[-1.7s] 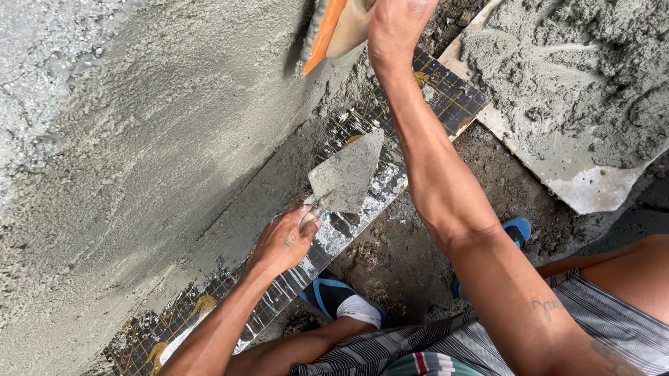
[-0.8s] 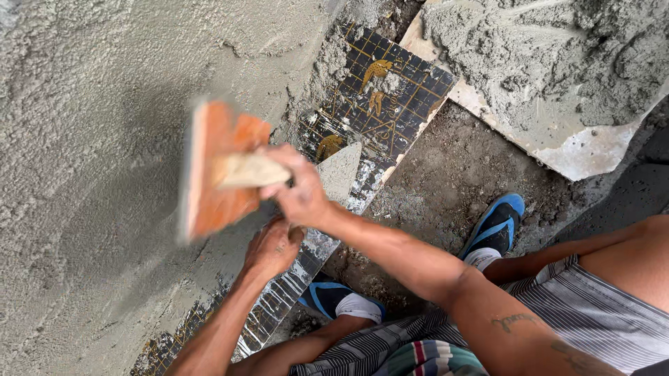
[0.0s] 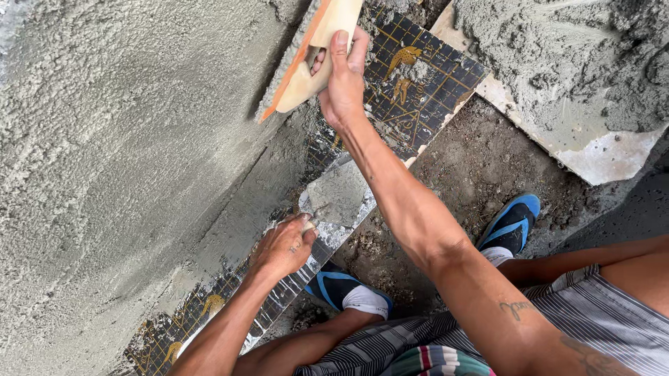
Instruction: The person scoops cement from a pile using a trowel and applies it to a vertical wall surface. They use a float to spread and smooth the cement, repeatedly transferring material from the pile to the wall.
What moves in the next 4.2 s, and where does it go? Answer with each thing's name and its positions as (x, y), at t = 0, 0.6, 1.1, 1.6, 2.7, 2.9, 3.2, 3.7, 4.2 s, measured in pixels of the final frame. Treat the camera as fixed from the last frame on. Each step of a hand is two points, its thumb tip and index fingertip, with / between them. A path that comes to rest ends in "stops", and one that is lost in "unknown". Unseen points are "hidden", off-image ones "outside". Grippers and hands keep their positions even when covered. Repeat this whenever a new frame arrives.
orange float with wooden handle: (310, 50) (149, 81) (325, 102) (422, 87) outside outside outside (457, 35) outside
pointed metal trowel: (334, 196) (343, 188) (330, 193) (305, 167) (494, 77) (533, 84) (640, 12) stops
long black paint-stained board with yellow grid: (311, 214) (311, 214) (311, 214) (311, 214) (311, 214) (311, 214) (311, 214) (307, 218) (349, 177)
left hand: (312, 233)/(306, 227) (304, 240)/(302, 237) (308, 219)/(305, 215) (279, 208)/(270, 203) (499, 128)/(480, 116) (540, 121)/(520, 108) (493, 111)/(485, 112) (377, 164)/(382, 177) (433, 110)/(431, 125)
right hand: (342, 31)/(338, 27) (207, 153)/(228, 110) (332, 118)/(335, 103) (451, 63)/(439, 59) outside outside outside (461, 29)/(440, 34) outside

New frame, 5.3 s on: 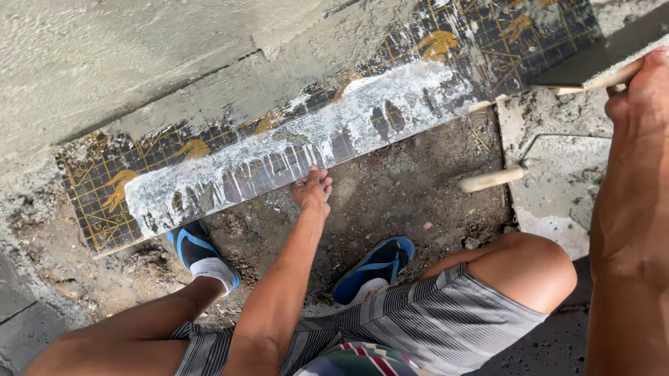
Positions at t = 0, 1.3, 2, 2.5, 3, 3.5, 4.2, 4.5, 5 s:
orange float with wooden handle: (617, 57) (562, 78) (633, 129) outside outside (651, 295) (613, 171) (519, 111) (383, 69)
pointed metal trowel: (554, 167) (554, 167) (554, 167) (554, 167) (556, 160) (586, 193) (656, 144) (543, 66) (241, 95)
long black paint-stained board with yellow grid: (324, 120) (322, 125) (350, 123) (358, 121) stops
left hand: (314, 154)/(315, 162) (221, 192)/(221, 190) (254, 196)/(258, 202) (469, 212)/(469, 180) (474, 192)/(467, 175) (538, 194)/(533, 169) (494, 147)/(535, 124) (406, 118)/(449, 85) (221, 196)/(211, 170)
right hand: (665, 12)/outside (569, 89)/(556, 81) (645, 127)/(638, 110) unknown

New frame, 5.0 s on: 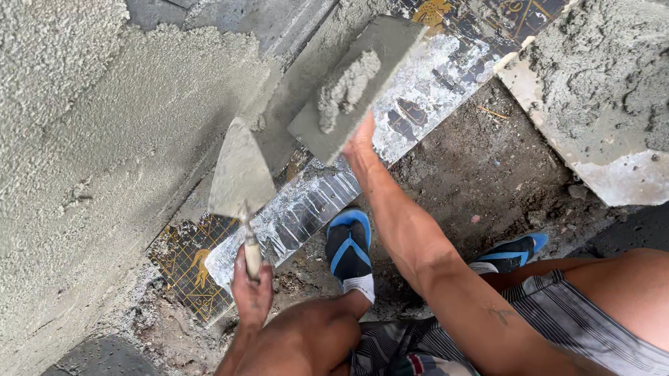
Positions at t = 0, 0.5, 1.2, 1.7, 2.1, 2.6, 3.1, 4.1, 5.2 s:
orange float with wooden handle: (358, 89) (306, 70) (291, 82) (250, 82) (284, 149) (594, 171) (626, 166) (390, 95) (245, 61)
pointed metal trowel: (240, 180) (215, 232) (244, 240) (251, 227) (270, 243) (566, 62) (445, 104) (268, 166) (256, 211)
left hand: (266, 265)/(249, 244) (290, 311)/(273, 303) (298, 312)/(284, 301) (292, 305)/(278, 291) (269, 277)/(262, 252) (453, 106)/(459, 75) unknown
right hand: (371, 73)/(352, 64) (323, 51)/(314, 59) (306, 75)/(301, 78) (258, 100)/(259, 100) (305, 169)/(295, 154) (612, 157)/(587, 132) (660, 167)/(631, 135) (395, 82)/(372, 75) (265, 73)/(265, 76)

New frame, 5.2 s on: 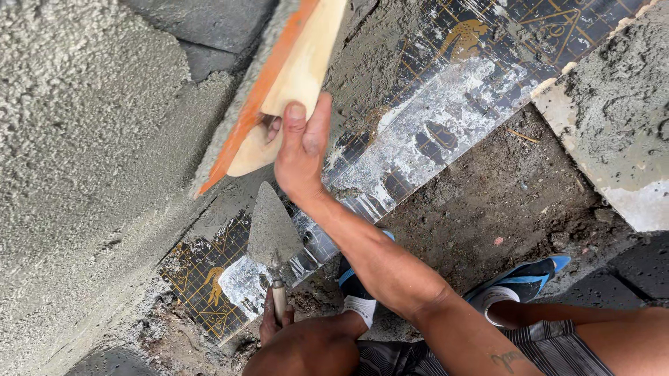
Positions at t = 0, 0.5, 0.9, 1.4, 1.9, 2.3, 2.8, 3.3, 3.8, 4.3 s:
orange float with wooden handle: (274, 89) (315, 148) (485, 168) (566, 210) (623, 197) (625, 142) (521, 126) (393, 89) (321, 73) (289, 72)
pointed metal trowel: (273, 232) (290, 229) (377, 118) (661, 110) outside outside (536, 81) (284, 188) (280, 199) (290, 194)
left hand: (298, 312)/(283, 295) (290, 254)/(285, 228) (330, 187)/(328, 155) (609, 124)/(601, 105) outside (567, 131)/(627, 85) (426, 171)/(450, 135) (281, 265)/(265, 239) (290, 275)/(274, 252) (299, 272)/(283, 250)
right hand: (296, 103)/(293, 102) (343, 169)/(322, 146) (502, 167)/(476, 147) (589, 219)/(571, 190) (656, 200)/(636, 169) (643, 134)/(622, 105) (526, 112)/(503, 95) (401, 85)/(380, 79) (351, 63)/(333, 65) (329, 68)/(313, 71)

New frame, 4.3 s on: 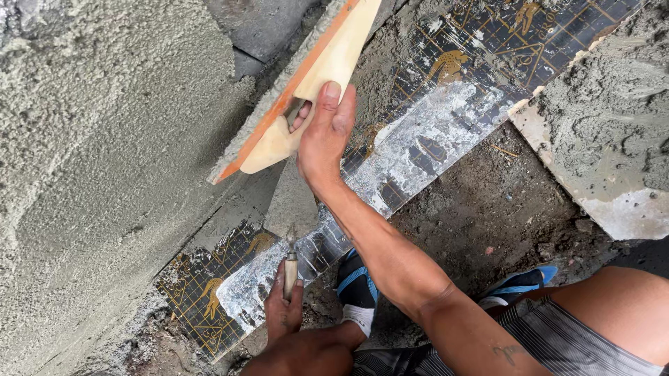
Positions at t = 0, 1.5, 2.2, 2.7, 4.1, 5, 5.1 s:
orange float with wooden handle: (298, 89) (319, 93) (155, 107) (362, 82) (452, 118) (584, 237) (596, 238)
pointed metal trowel: (291, 207) (294, 200) (303, 191) (300, 195) (346, 159) (667, 144) outside
left hand: (297, 283)/(282, 261) (299, 270)/(283, 249) (304, 266)/(303, 260) (299, 269)/(285, 247) (314, 228)/(307, 199) (633, 162)/(648, 137) (629, 163)/(645, 135)
right hand: (333, 86)/(319, 89) (342, 94)/(333, 96) (217, 194)/(233, 154) (381, 83)/(361, 83) (469, 149)/(456, 124) (613, 254)/(594, 231) (624, 251)/(603, 226)

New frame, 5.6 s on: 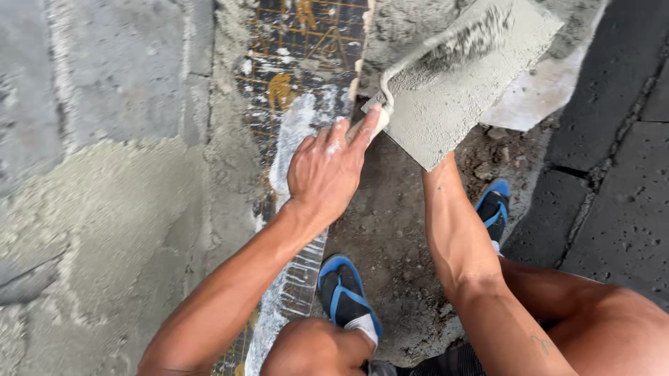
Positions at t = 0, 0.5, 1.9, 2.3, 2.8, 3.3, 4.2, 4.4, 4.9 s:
orange float with wooden handle: (465, 78) (352, 109) outside outside (141, 204) (1, 342) (33, 268) outside (109, 279)
pointed metal trowel: (423, 54) (244, 164) (243, 307) (237, 268) (256, 282) (247, 264) (269, 277) (260, 247) (281, 199)
left hand: (357, 148)/(373, 102) (266, 280)/(238, 253) (284, 350)/(270, 335) (281, 343)/(271, 328) (294, 345)/(274, 329) (291, 339)/(272, 322) (301, 328)/(281, 310) (301, 324)/(286, 308) (281, 285)/(271, 273)
right hand: (450, 69)/(421, 59) (341, 113)/(319, 118) outside/(24, 275) outside (169, 186)/(170, 190) (43, 357)/(69, 303) (77, 287)/(86, 238) outside/(55, 317) (207, 296)/(196, 251)

